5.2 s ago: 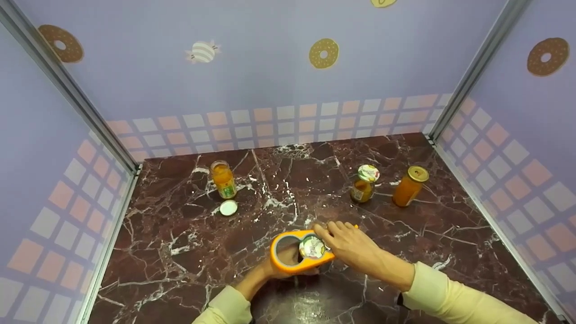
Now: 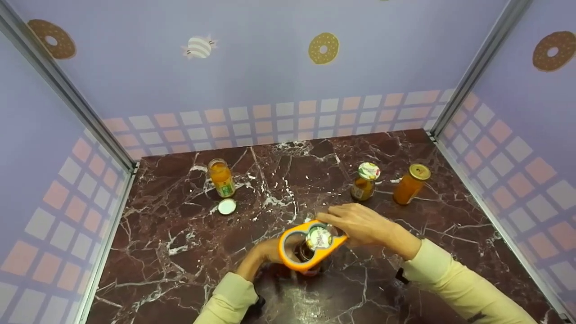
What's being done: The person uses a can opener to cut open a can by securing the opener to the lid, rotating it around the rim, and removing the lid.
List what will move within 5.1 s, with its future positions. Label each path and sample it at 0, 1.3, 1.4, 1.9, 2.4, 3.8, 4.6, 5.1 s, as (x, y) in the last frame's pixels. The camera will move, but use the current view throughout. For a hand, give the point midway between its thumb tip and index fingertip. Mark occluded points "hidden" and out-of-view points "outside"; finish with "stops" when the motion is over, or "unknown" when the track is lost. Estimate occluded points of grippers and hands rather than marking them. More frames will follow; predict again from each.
orange and gray jar opener: (314, 243) (323, 241) (323, 241) (325, 237) stops
glass jar with dark brown contents: (310, 257) (292, 216) (291, 213) (283, 195) (276, 182) (267, 166) (267, 167) (268, 170)
white patterned jar lid: (319, 238) (327, 238) (327, 238) (330, 235) stops
left hand: (313, 260) (293, 210) (292, 206) (283, 189) (276, 175) (266, 160) (262, 168) (308, 217)
right hand: (328, 225) (334, 226) (335, 225) (337, 225) stops

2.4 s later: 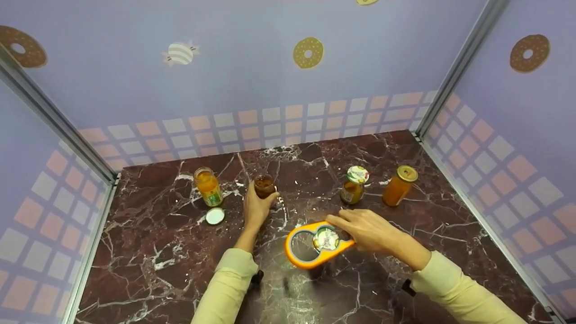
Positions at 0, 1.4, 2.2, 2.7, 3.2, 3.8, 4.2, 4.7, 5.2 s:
glass jar with dark brown contents: (265, 190) (255, 173) (255, 174) stops
left hand: (264, 182) (254, 167) (250, 176) (299, 225) (309, 239) (314, 240) stops

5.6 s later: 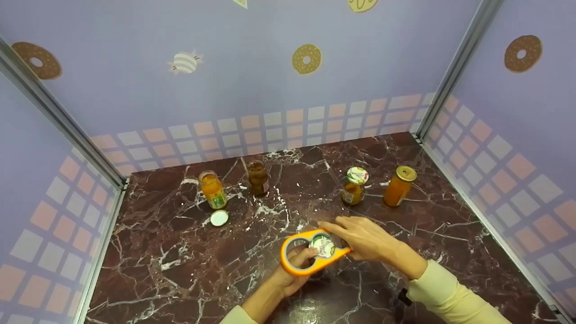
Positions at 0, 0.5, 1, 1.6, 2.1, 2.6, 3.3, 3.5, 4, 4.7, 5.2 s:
orange and gray jar opener: (318, 249) (320, 246) (322, 246) (324, 246) (323, 248) (324, 249) (326, 251) (329, 252) (340, 252) (366, 247) (372, 242)
white patterned jar lid: (321, 248) (320, 248) (299, 243) (265, 218) (264, 210) stops
left hand: (319, 240) (314, 241) (288, 230) (259, 207) (263, 203) (263, 203) (265, 200) (274, 198) (303, 197) (329, 189) (344, 181)
right hand: (328, 233) (329, 231) (332, 231) (332, 233) (333, 234) (334, 235) (336, 238) (338, 240) (351, 241) (379, 239) (385, 234)

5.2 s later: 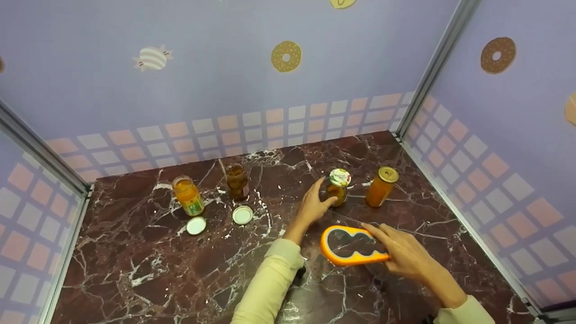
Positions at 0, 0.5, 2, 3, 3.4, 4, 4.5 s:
orange and gray jar opener: (356, 246) (355, 242) (337, 226) (302, 241) (293, 253) (289, 267) (287, 268)
jar of yellow-brown food with a white patterned lid: (337, 188) (337, 188) (312, 237) (288, 267) (289, 274) (290, 286) (290, 287)
left hand: (326, 183) (334, 180) (312, 227) (289, 255) unknown
right hand: (369, 237) (370, 233) (352, 219) (316, 230) (306, 240) (302, 252) (304, 253)

